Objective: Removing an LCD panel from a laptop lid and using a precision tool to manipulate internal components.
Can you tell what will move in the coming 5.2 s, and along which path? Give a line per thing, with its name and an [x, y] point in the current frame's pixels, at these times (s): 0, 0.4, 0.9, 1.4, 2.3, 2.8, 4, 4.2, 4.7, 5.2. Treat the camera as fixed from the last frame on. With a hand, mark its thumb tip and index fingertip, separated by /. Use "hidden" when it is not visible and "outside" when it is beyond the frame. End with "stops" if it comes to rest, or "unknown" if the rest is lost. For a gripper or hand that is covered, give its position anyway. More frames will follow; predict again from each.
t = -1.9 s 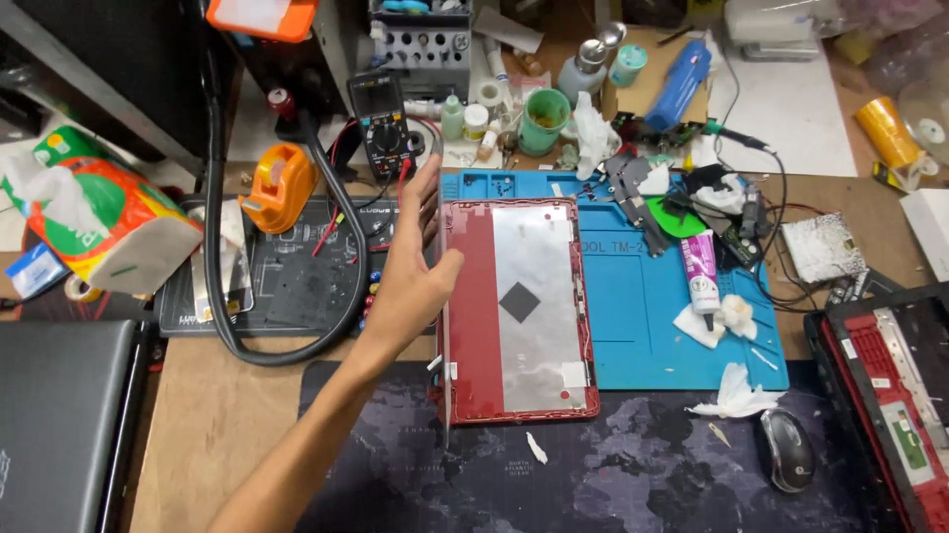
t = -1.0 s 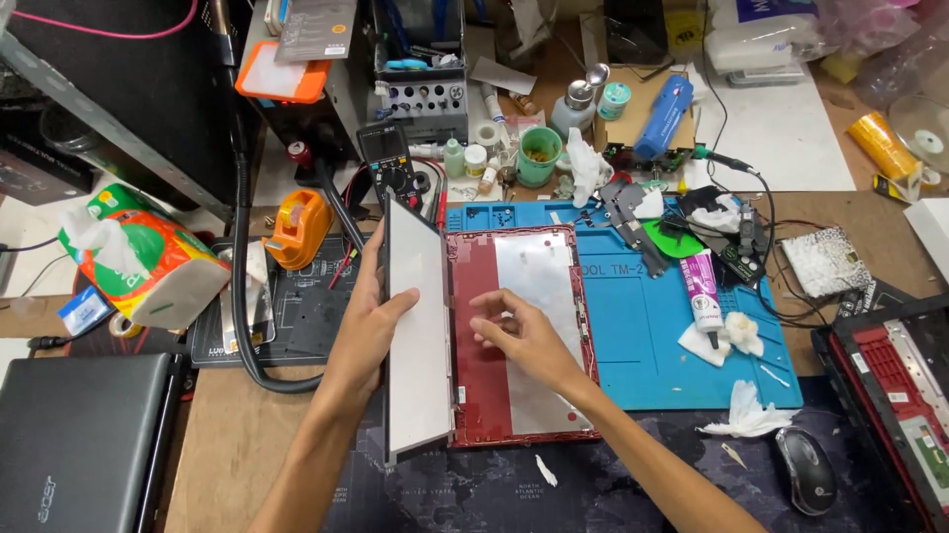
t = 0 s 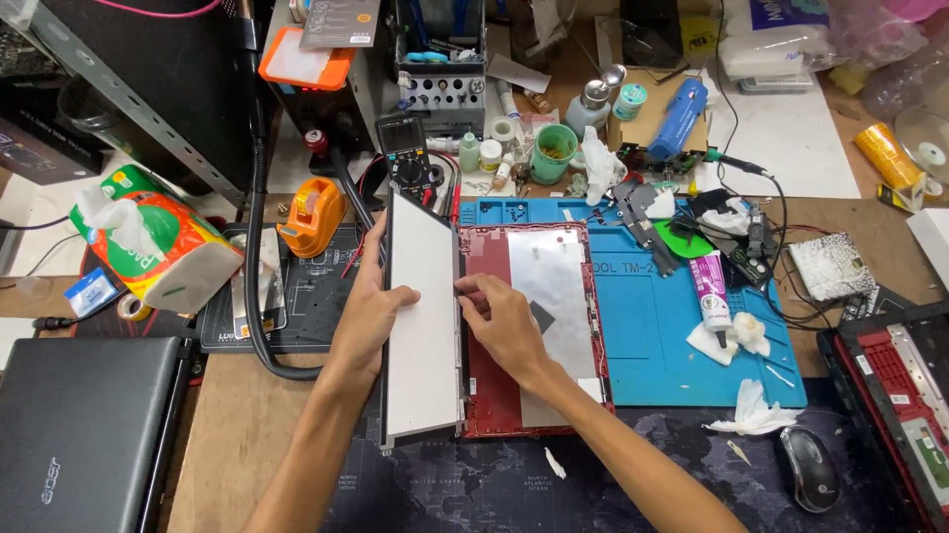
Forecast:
white-backed LCD panel: [423, 318] [426, 316] [427, 315] [428, 312] [430, 316] [423, 321] [437, 320] [438, 320] [442, 321] [451, 320]
left hand: [416, 299]/[390, 205] [422, 302]/[398, 204] [424, 302]/[402, 202] [425, 301]/[405, 201] [424, 295]/[405, 193] [414, 306]/[392, 208] [437, 302]/[414, 202] [437, 302]/[415, 202] [443, 303]/[421, 203] [454, 304]/[436, 197]

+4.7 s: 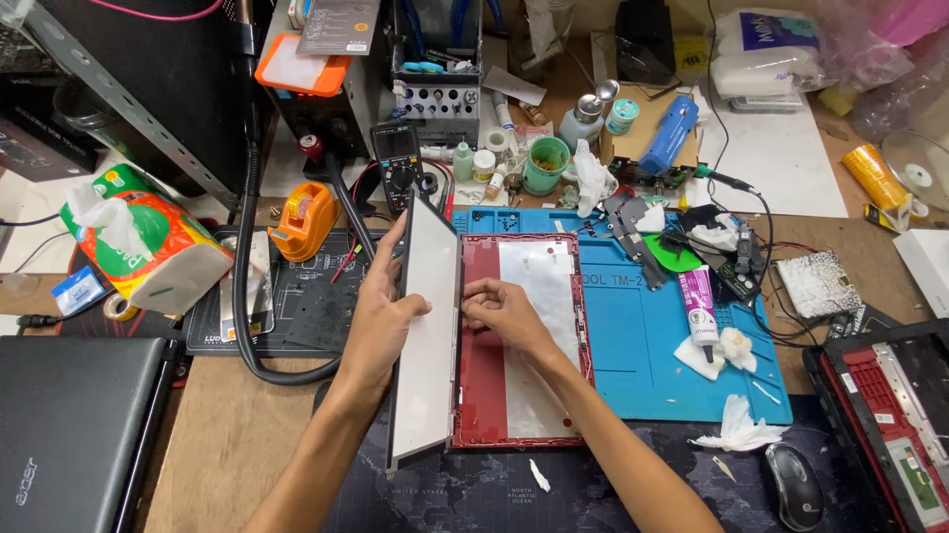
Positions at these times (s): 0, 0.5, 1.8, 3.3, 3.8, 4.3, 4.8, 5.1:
white-backed LCD panel: [427, 329] [435, 328] [426, 328] [415, 327] [401, 326] [394, 320] [394, 321] [381, 326]
left hand: [429, 311]/[410, 210] [440, 311]/[424, 204] [428, 307]/[410, 204] [415, 314]/[395, 209] [396, 307]/[377, 208] [386, 305]/[373, 210] [386, 307]/[366, 213] [370, 310]/[356, 210]

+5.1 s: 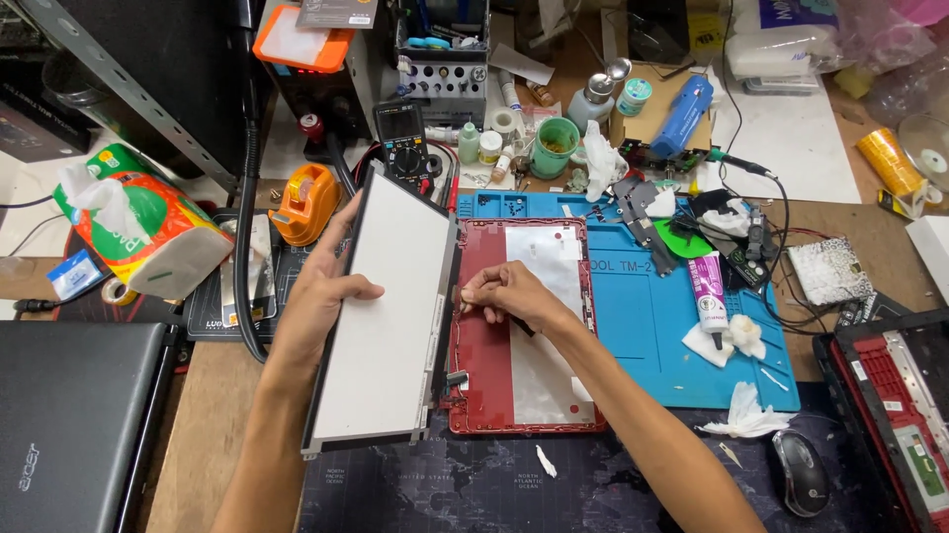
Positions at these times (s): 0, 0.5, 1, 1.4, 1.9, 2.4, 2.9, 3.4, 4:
white-backed LCD panel: [385, 311] [388, 301] [431, 307] [512, 315] [659, 303] [839, 327] outside outside [945, 435]
left hand: [374, 295]/[358, 191] [374, 269]/[334, 181] [409, 251]/[382, 221] [469, 275]/[455, 243] [587, 311]/[596, 288] [759, 334]/[751, 341] outside [921, 409]/[924, 409] [916, 415]/[915, 419]
right hand: [466, 297]/[462, 295] [470, 279]/[461, 283] [510, 280]/[490, 281] [579, 286]/[571, 270] [733, 267]/[728, 245] [931, 285]/[930, 263] outside outside outside

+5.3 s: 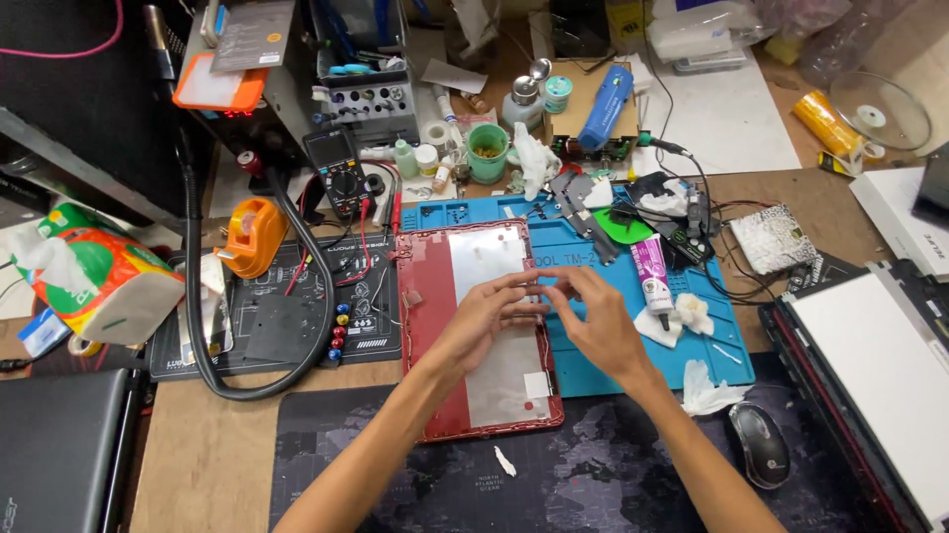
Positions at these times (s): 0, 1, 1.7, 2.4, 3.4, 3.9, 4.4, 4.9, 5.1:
thin metal tweezers: hidden hidden hidden hidden hidden [426, 162] [525, 263] [552, 309] [562, 313]
left hand: [524, 292]/[540, 273] [380, 252]/[404, 238] [379, 245]/[400, 231] [386, 241]/[403, 233] [386, 238]/[397, 228] [388, 241]/[400, 232] [386, 252]/[404, 243] [394, 283]/[399, 261] [401, 285]/[406, 256]
right hand: [551, 289]/[540, 271] [517, 278]/[516, 255] [518, 277]/[517, 255] [480, 215]/[475, 211] [377, 100]/[377, 97] [445, 145]/[448, 141] [503, 262]/[504, 258] [541, 307]/[535, 305] [548, 308]/[537, 307]

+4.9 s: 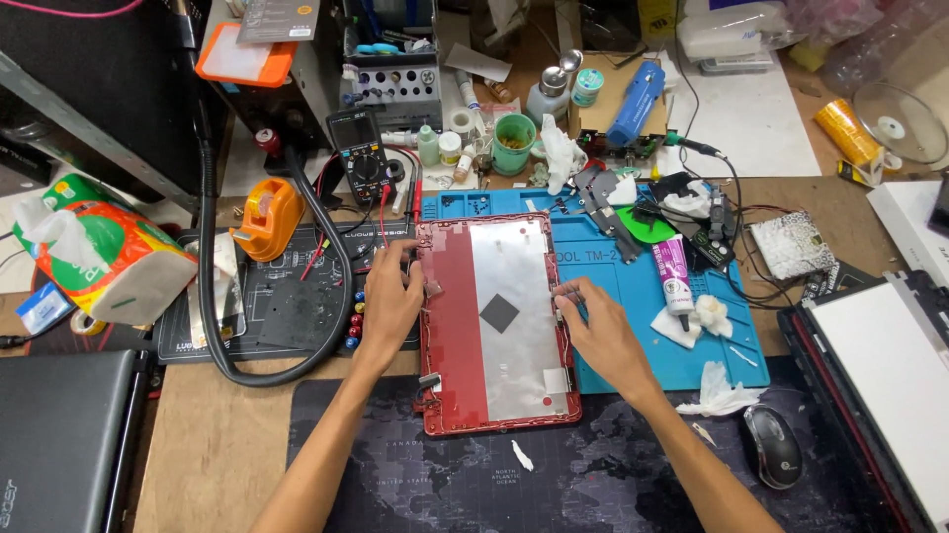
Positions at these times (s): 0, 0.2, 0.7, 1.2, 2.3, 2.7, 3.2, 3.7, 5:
red laptop lid: [494, 321] [491, 322] [492, 337] [497, 363] stops
thin metal tweezers: [575, 299] [584, 303] [590, 332] [535, 290] [516, 241] stops
left hand: [415, 267]/[419, 244] [423, 269]/[428, 240] [449, 257]/[463, 233] [454, 255]/[471, 246] stops
right hand: [564, 297]/[557, 294] [572, 298]/[559, 297] [569, 326]/[563, 329] [515, 258]/[502, 243] [493, 248]/[496, 239] [493, 247]/[494, 238] [500, 246]/[500, 240] stops

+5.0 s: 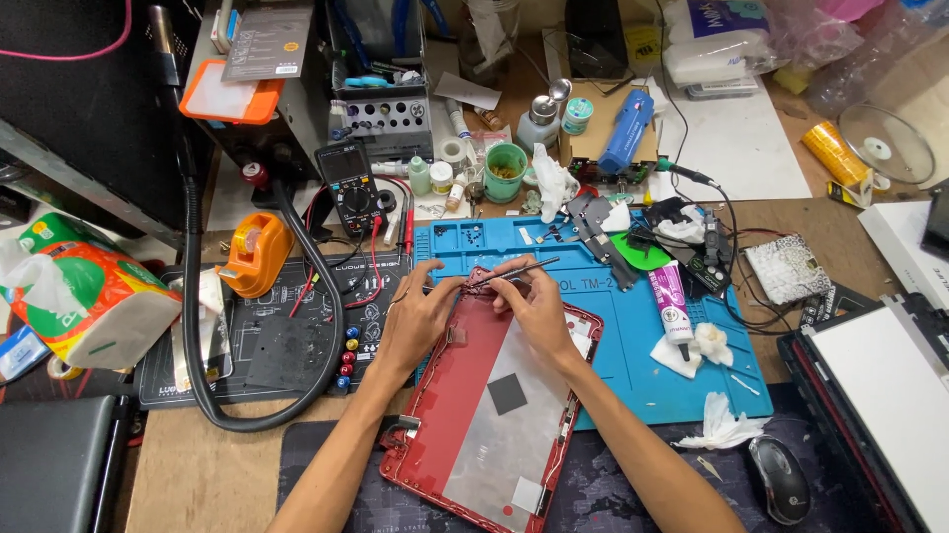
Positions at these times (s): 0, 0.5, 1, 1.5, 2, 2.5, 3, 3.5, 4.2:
thin metal tweezers: [516, 271] [532, 263] [532, 265] [540, 260] [539, 262] [534, 263] [529, 267] [527, 265] [537, 266]
left hand: [454, 287]/[460, 284] [449, 286]/[461, 274] [443, 284]/[452, 250] [446, 283]/[449, 251] [460, 291]/[465, 279] [482, 287]/[475, 286] [479, 287]/[476, 281] [479, 284]/[479, 281] [470, 282]/[481, 277]
right hand: [496, 280]/[496, 272] [508, 272]/[511, 267] [508, 273]/[512, 268] [515, 269]/[520, 265] [510, 268]/[513, 263] [507, 268]/[512, 260] [509, 270]/[511, 260] [504, 273]/[505, 265] [514, 270]/[519, 265]

